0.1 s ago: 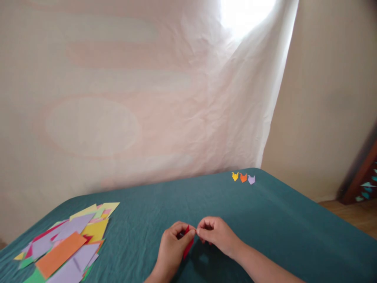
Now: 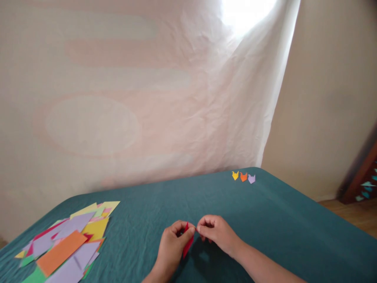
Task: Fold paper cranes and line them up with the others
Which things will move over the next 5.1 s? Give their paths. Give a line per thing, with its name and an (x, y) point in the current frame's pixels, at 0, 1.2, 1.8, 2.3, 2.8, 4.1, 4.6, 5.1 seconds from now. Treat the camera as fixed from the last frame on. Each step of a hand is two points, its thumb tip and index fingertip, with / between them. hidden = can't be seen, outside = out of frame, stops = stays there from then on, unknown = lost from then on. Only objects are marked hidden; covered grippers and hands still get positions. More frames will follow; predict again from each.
red paper crane: (188, 241) (188, 237) (191, 233) (190, 228) (193, 231) (190, 231) (190, 229) (192, 229)
left hand: (195, 227)/(194, 232) (196, 226)/(192, 230) (197, 232)/(195, 227) (194, 229)/(189, 237) (193, 226)/(189, 236) (188, 228)/(190, 227) (188, 225)/(189, 228) (190, 224)/(189, 230)
right hand: (198, 228)/(199, 233) (195, 228)/(195, 232) (198, 224)/(199, 230) (196, 226)/(196, 227) (197, 226)/(199, 234) (195, 229)/(190, 225) (196, 225)/(193, 228) (197, 223)/(196, 228)

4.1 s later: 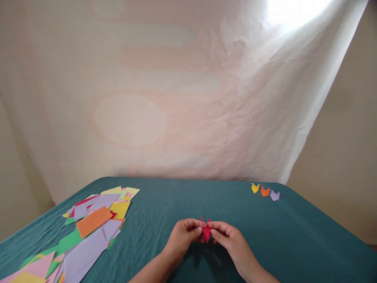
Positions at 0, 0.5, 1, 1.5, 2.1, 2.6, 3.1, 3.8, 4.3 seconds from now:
left hand: (205, 228)/(206, 227) (206, 226)/(205, 229) (208, 225)/(206, 231) (209, 226)/(206, 233) (209, 228)/(205, 233) (208, 228)/(204, 232) (209, 229)/(205, 234) (207, 230)/(207, 234) (205, 230)/(203, 237)
right hand: (212, 231)/(207, 226) (214, 228)/(210, 230) (215, 226)/(212, 231) (214, 227)/(214, 234) (213, 228)/(215, 235) (213, 230)/(216, 234) (210, 234)/(210, 233) (209, 233)/(212, 241) (210, 232)/(210, 238)

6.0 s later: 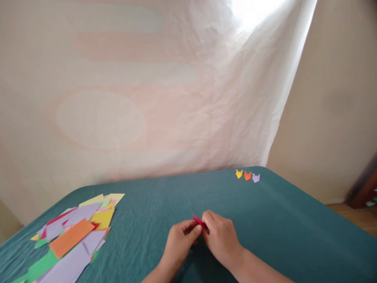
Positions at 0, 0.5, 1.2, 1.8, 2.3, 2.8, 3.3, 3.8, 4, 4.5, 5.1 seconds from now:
left hand: (204, 227)/(206, 228) (194, 220)/(195, 226) (193, 224)/(194, 223) (194, 221)/(194, 220) (194, 219)/(194, 223) (194, 219)/(193, 224) (196, 221)/(192, 226) (195, 220)/(190, 220) (197, 222)/(195, 225) (198, 229)/(198, 233) (191, 223)/(190, 229)
right hand: (205, 225)/(205, 228) (200, 220)/(199, 223) (199, 222)/(197, 222) (199, 223)/(196, 220) (200, 217)/(198, 222) (200, 218)/(199, 225) (199, 220)/(200, 224) (198, 220)/(202, 223) (198, 222)/(202, 224) (197, 224)/(198, 226) (198, 224)/(198, 227)

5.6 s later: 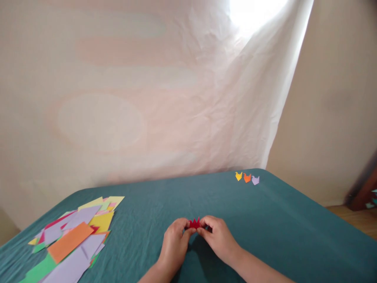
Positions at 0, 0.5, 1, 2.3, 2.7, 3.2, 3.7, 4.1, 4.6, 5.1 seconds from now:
red paper crane: (194, 224) (205, 228) (230, 264) (229, 254) (228, 253) (229, 254) (230, 255) (229, 256) stops
left hand: (191, 228)/(191, 234) (190, 225)/(190, 216) (215, 269)/(222, 253) (221, 258)/(227, 260) (221, 259)/(227, 258) (223, 255)/(226, 258) (222, 256)/(225, 258) (223, 256)/(226, 258) (222, 256)/(224, 258) (221, 258)/(222, 258)
right hand: (199, 229)/(200, 233) (211, 233)/(212, 235) (242, 263)/(236, 255) (231, 275)/(225, 252) (232, 262)/(230, 254) (237, 257)/(235, 258) (238, 264)/(232, 252) (231, 274)/(225, 243) (233, 258)/(233, 260) (233, 267)/(229, 259)

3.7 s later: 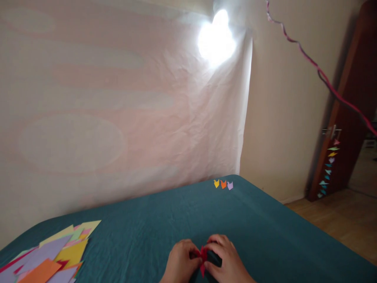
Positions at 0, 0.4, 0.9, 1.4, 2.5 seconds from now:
right hand: (209, 263)/(204, 253) (204, 274)/(200, 247) (206, 259)/(206, 260) (205, 266)/(202, 260) (207, 259)/(206, 258)

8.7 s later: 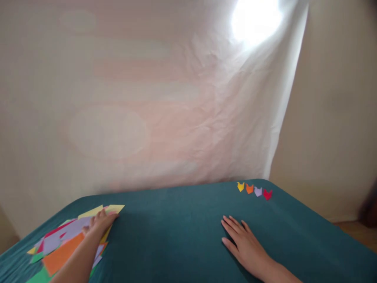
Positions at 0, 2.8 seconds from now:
pale yellow paper sheet: (115, 209) (198, 270)
left hand: (116, 214)/(108, 209) outside
right hand: (225, 241)/(221, 224) outside

